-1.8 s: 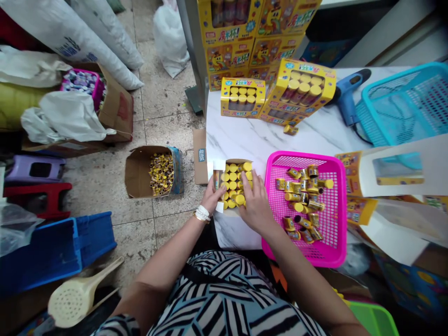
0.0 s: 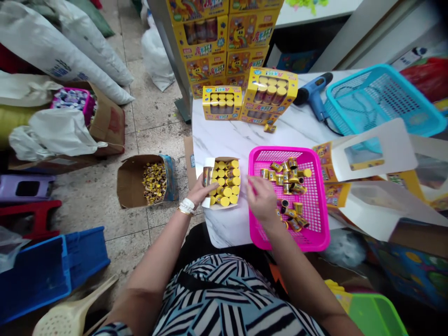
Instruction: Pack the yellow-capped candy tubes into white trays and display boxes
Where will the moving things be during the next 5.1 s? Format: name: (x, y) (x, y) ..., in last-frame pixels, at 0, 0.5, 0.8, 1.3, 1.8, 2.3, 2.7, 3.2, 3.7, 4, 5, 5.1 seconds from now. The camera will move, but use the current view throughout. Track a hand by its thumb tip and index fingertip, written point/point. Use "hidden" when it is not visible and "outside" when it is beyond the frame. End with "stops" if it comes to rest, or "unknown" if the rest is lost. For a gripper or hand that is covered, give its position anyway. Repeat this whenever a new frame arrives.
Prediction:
yellow-capped candy tube: hidden (258, 194) (267, 171) (223, 195) stops
yellow-capped candy tube: (265, 174) (265, 174) (265, 174) (265, 174) (257, 171) (234, 161) (227, 156) stops
yellow-capped candy tube: hidden hidden hidden hidden hidden hidden (265, 175) (265, 175) (267, 174) (257, 164) hidden hidden
yellow-capped candy tube: hidden hidden hidden hidden hidden hidden hidden hidden hidden hidden (263, 189) (252, 179)
left hand: (217, 182)/(214, 170) (214, 180)/(207, 168) (212, 175)/(206, 166) (210, 176)/(205, 168) stops
right hand: (246, 183)/(245, 175) (258, 198)/(261, 200) (260, 177)/(264, 166) (233, 176)/(233, 169) (258, 176)/(257, 169) (229, 164)/(232, 155) (218, 172)/(217, 163) (222, 173)/(223, 165) (264, 173)/(267, 170) (254, 167)/(256, 158) (257, 192)/(260, 184) (249, 185)/(251, 174)

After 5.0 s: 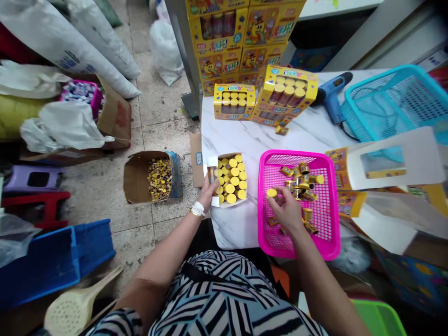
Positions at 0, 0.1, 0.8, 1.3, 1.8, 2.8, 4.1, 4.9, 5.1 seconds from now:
yellow-capped candy tube: (272, 194) (263, 185) hidden hidden hidden hidden hidden hidden hidden
yellow-capped candy tube: (273, 221) (273, 221) (273, 221) (273, 222) (247, 176) hidden hidden hidden hidden
yellow-capped candy tube: (287, 172) (287, 172) (287, 172) (287, 172) (287, 172) (267, 174) hidden hidden hidden
yellow-capped candy tube: hidden hidden hidden hidden hidden hidden hidden (274, 182) (263, 166)
right hand: (267, 197)/(270, 189) (260, 191)/(262, 179) (220, 204)/(220, 189) (271, 220)/(279, 220) (246, 180)/(249, 173) (262, 176)/(266, 171) (236, 168)/(240, 164) (269, 181)/(273, 176) (268, 163)/(265, 157)

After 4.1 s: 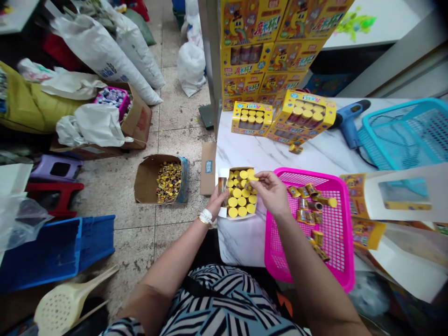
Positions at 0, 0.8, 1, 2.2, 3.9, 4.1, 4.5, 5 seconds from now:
yellow display box with window lid: (239, 193) (239, 193) (239, 193) (235, 193) hidden (237, 218) stops
yellow-capped candy tube: hidden (287, 199) (278, 183) hidden hidden hidden hidden hidden
left hand: (228, 189)/(227, 181) (228, 189)/(227, 182) (229, 189)/(228, 182) (207, 181)/(208, 178) unknown
right hand: (252, 182)/(255, 177) (282, 198)/(286, 193) (284, 180)/(280, 174) (251, 195)/(261, 181) (282, 250)/(277, 229) (283, 279)/(281, 257) (250, 260)/(264, 238) (238, 239)/(257, 226)

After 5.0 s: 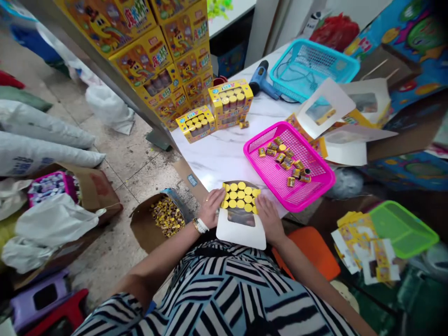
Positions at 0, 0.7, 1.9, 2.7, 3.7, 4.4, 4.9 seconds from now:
left hand: (229, 215)/(226, 192) (228, 200)/(228, 194) (236, 210)/(241, 190) (231, 186)/(227, 176) (225, 186)/(220, 176) (237, 203)/(232, 181) (237, 197)/(233, 184)
right hand: (253, 217)/(257, 199) (254, 210)/(254, 199) (257, 210)/(263, 190) (254, 200)/(258, 183) unknown

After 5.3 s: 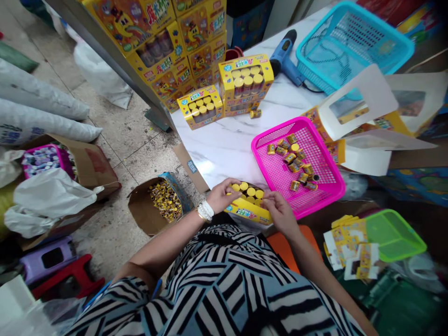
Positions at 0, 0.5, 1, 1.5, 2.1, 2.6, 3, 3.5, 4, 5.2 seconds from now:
left hand: (244, 195)/(243, 186) (241, 189)/(240, 192) (245, 215)/(246, 198) (242, 203)/(243, 202) (243, 185)/(250, 189) (236, 187)/(247, 175) (240, 186)/(242, 171) (232, 187)/(229, 179) (244, 195)/(243, 182) (240, 193)/(238, 182)
right hand: (266, 200)/(264, 200) (248, 215)/(249, 197) (247, 214)/(250, 198) (257, 207)/(251, 205) (264, 209)/(261, 196) (266, 204)/(264, 195) (265, 194)/(261, 188) stops

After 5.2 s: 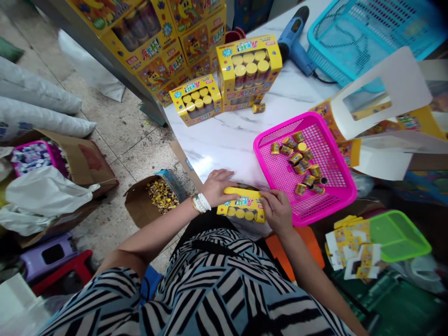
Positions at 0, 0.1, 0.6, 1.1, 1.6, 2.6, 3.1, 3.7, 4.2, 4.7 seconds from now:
left hand: (240, 200)/(237, 186) (238, 196)/(233, 187) (236, 192)/(236, 184) (230, 194)/(230, 187) (227, 194)/(228, 183) (227, 198)/(227, 185) (230, 188)/(230, 187) (232, 183)/(231, 187) (227, 184)/(230, 188) (216, 169)/(221, 175)
right hand: (264, 199)/(260, 192) (262, 201)/(260, 192) (253, 206)/(260, 192) (258, 199)/(261, 194) (262, 204)/(261, 196) (261, 196)/(261, 193) (263, 197)/(264, 191) (261, 194)/(261, 193) (235, 211)/(231, 189) (236, 212)/(230, 187)

